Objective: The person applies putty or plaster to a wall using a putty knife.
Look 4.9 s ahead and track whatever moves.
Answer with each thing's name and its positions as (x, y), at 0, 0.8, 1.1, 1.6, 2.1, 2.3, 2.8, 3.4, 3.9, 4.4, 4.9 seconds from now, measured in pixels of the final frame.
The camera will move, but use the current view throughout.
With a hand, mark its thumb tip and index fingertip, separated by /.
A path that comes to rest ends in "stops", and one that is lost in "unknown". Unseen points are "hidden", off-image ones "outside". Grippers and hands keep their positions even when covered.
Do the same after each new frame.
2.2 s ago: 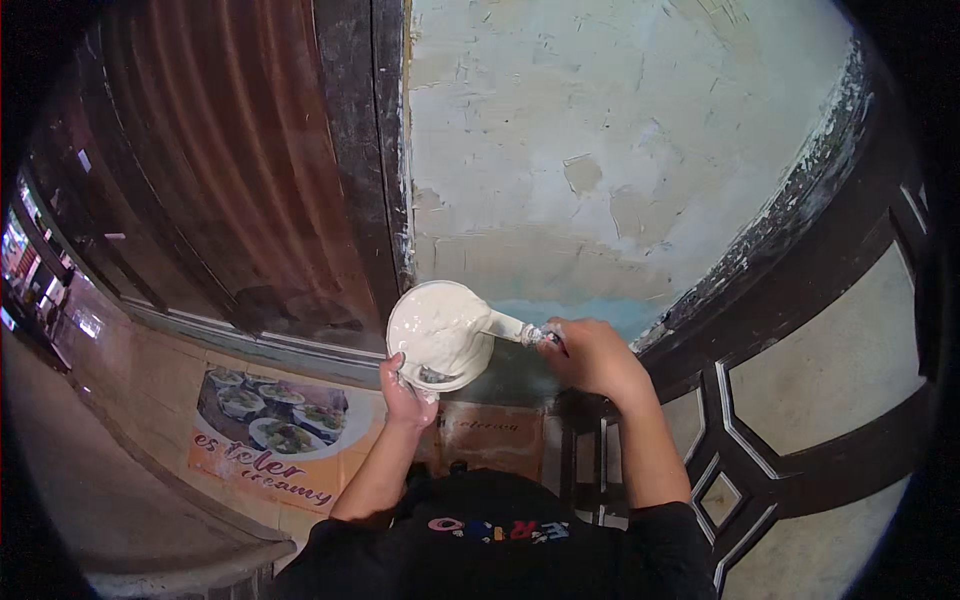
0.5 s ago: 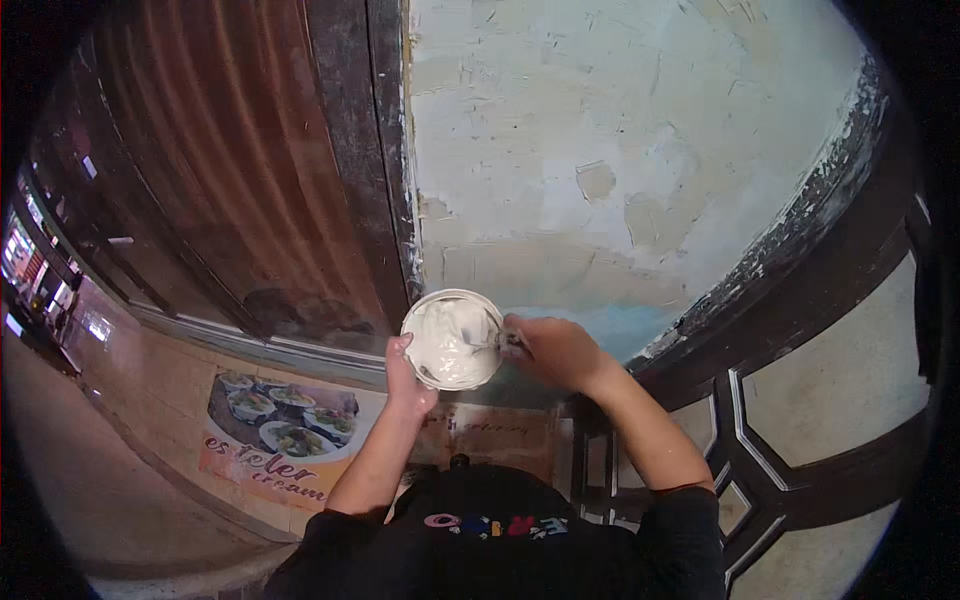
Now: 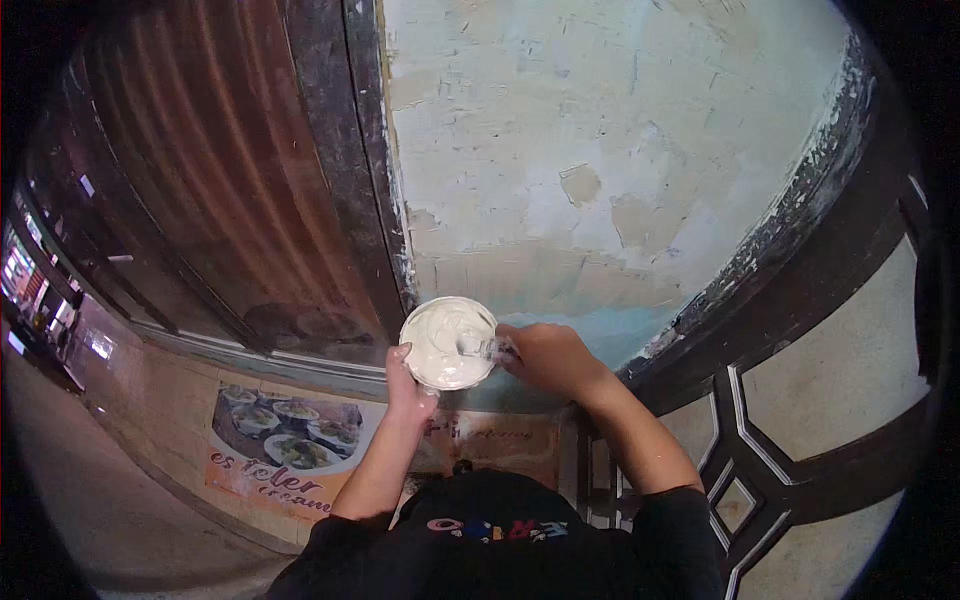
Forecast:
round tub of white putty: (450, 343) (474, 359) (496, 365) (522, 366) (530, 362) (524, 360) (517, 376) (501, 372) (491, 387) (456, 397) (449, 393)
putty knife with red and black handle: (487, 348) (545, 349) (564, 356) (586, 351) (621, 364) (627, 371) (625, 382) (618, 360) (565, 385) (509, 377) (520, 390)
left hand: (404, 345)/(426, 328) (435, 358)/(454, 339) (456, 365)/(476, 347) (484, 367)/(500, 349) (491, 366)/(508, 344) (487, 364)/(504, 343) (479, 376)/(496, 357) (460, 376)/(476, 355) (450, 385)/(469, 371) (413, 391)/(436, 379) (402, 383)/(430, 373)
right hand: (511, 348)/(515, 328) (569, 352)/(578, 341) (581, 361)/(589, 345) (611, 364)/(613, 341) (641, 382)/(645, 363) (641, 389)/(640, 373) (645, 390)/(641, 380) (638, 380)/(641, 361) (598, 398)/(599, 381) (541, 393)/(537, 377) (525, 422)/(531, 399)

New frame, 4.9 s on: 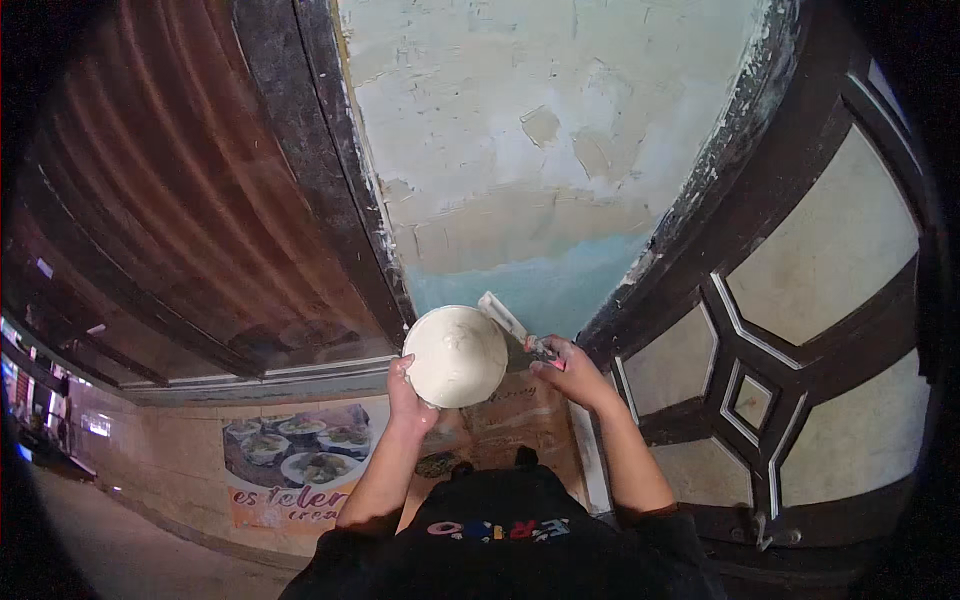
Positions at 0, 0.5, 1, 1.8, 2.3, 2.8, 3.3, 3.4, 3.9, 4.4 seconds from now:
round tub of white putty: (454, 355) (464, 359) (481, 368) (486, 371) (477, 368) (474, 369) (479, 365) (481, 362) (479, 365) (473, 368)
putty knife with red and black handle: (522, 334) (542, 351) (601, 253) (616, 209) (605, 217) (614, 202) (618, 209) (615, 183) (600, 200) (610, 200)
left hand: (408, 357)/(430, 341) (422, 362)/(442, 344) (444, 378)/(459, 356) (452, 384)/(460, 361) (441, 380)/(450, 358) (439, 381)/(449, 357) (442, 376)/(452, 352) (444, 373)/(453, 349) (443, 377)/(453, 352) (436, 380)/(448, 357)
right hand: (536, 363)/(535, 341) (565, 355)/(543, 370) (602, 277)/(594, 269) (616, 234)/(615, 223) (602, 241)/(600, 230) (613, 225)/(614, 214) (615, 230)/(615, 220) (615, 213)/(615, 207) (604, 226)/(606, 220) (609, 229)/(609, 223)

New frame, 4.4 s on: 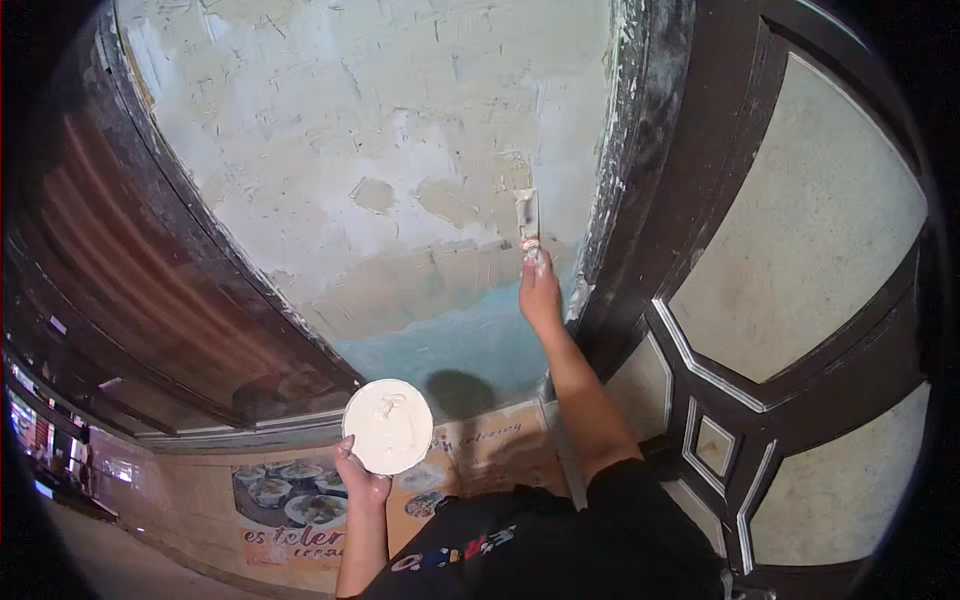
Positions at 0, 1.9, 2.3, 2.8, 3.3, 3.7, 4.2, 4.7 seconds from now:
round tub of white putty: (387, 426) (373, 414) (380, 413) (386, 415) (388, 415) (389, 418) (407, 417) (426, 419)
putty knife with red and black handle: (530, 237) (529, 286) (535, 296) (520, 265) (508, 280) (520, 300) (545, 300) (544, 345)
left hand: (347, 438)/(365, 416) (336, 422)/(356, 399) (341, 422)/(362, 400) (347, 422)/(366, 402) (347, 423)/(367, 403) (349, 427)/(368, 404) (366, 425)/(386, 403) (388, 428)/(405, 405)
right hand: (530, 270)/(534, 262) (521, 311)/(537, 299) (527, 323)/(540, 313) (518, 299)/(534, 287) (508, 309)/(522, 297) (512, 320)/(525, 311) (536, 321)/(548, 315) (544, 363)/(553, 356)

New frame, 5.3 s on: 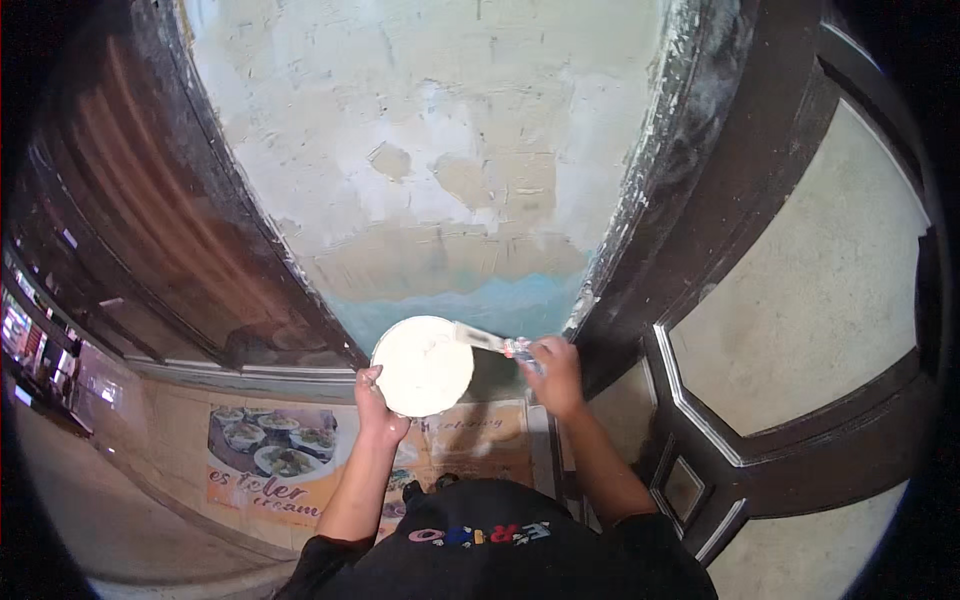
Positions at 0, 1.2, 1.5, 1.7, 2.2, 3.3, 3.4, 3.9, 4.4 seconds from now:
round tub of white putty: (422, 366) (355, 362) (339, 360) (340, 359) (347, 354) (367, 391) (366, 395) (375, 390) (382, 391)
putty knife with red and black handle: (501, 346) (380, 341) (393, 360) (410, 356) (462, 392) (535, 280) (531, 288) (538, 290) (523, 303)
left hand: (377, 368)/(402, 349) (310, 363)/(340, 345) (297, 361)/(327, 342) (298, 359)/(326, 340) (306, 359)/(330, 340) (330, 401)/(346, 379) (331, 404)/(347, 382) (337, 399)/(355, 378) (343, 398)/(361, 377)
right hand: (525, 364)/(527, 346) (414, 359)/(417, 338) (413, 377)/(425, 355) (430, 376)/(441, 364) (479, 393)/(469, 406) (525, 297)/(539, 292) (521, 305)/(535, 302) (531, 309)/(542, 305) (516, 319)/(530, 314)

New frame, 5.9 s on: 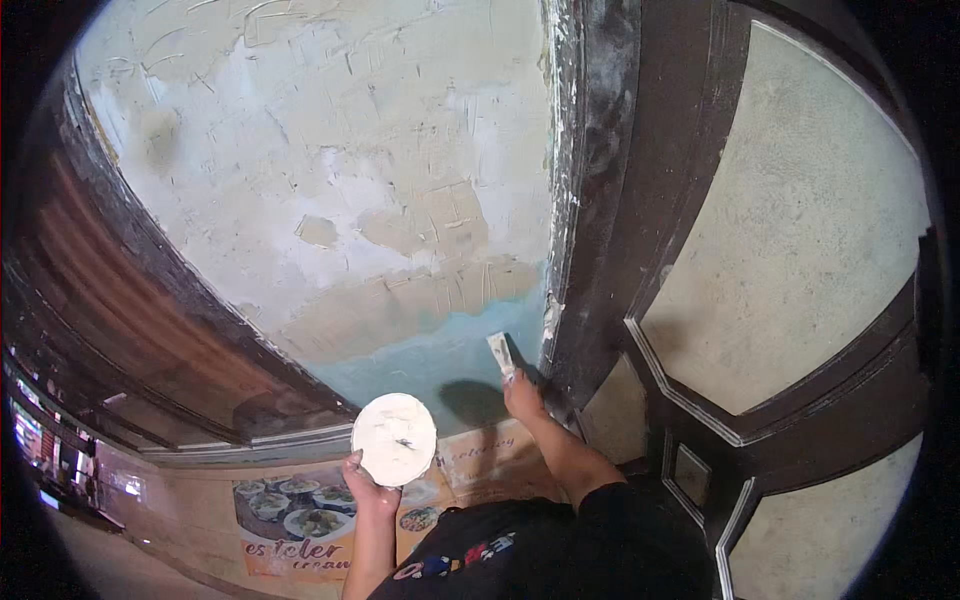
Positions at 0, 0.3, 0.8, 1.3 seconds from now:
putty knife with red and black handle: (504, 363) (503, 324) (518, 327) (501, 334)
right hand: (500, 375)/(512, 367) (500, 349)/(511, 344) (518, 345)/(529, 339) (493, 337)/(485, 344)

